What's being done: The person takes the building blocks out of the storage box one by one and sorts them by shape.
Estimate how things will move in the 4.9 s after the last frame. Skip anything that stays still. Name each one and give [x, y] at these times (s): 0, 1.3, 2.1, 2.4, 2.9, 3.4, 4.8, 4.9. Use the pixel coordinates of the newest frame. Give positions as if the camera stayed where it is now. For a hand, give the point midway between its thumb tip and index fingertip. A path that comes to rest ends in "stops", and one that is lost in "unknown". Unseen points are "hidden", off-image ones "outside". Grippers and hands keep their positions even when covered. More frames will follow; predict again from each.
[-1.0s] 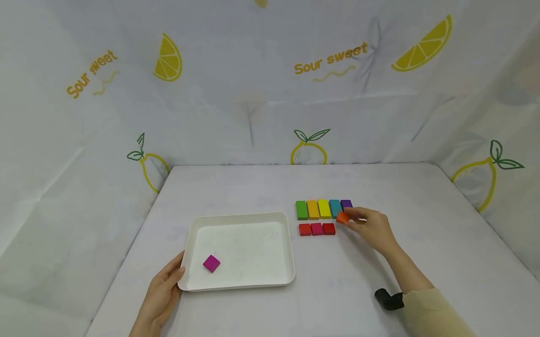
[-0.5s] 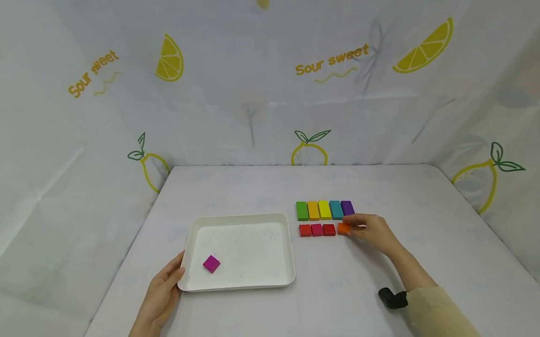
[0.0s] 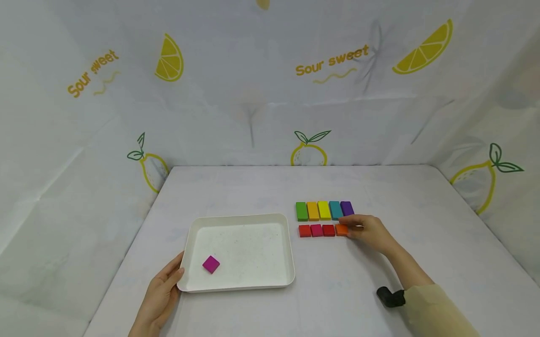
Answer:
magenta square block: [211, 265] [211, 265] [211, 265] [211, 265] [211, 264] [212, 265] [345, 214] [349, 215]
right hand: [349, 228] [338, 215] [223, 252] [212, 261] [213, 266] [213, 267] [350, 213] [355, 215]

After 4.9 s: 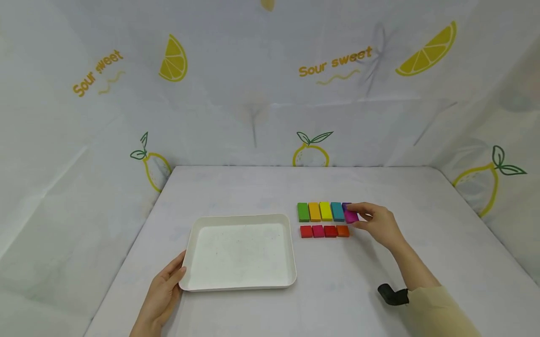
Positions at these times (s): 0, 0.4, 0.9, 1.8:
magenta square block: [351, 216] [358, 226] [356, 230] [355, 230]
right hand: [357, 216] [363, 226] [362, 230] [361, 231]

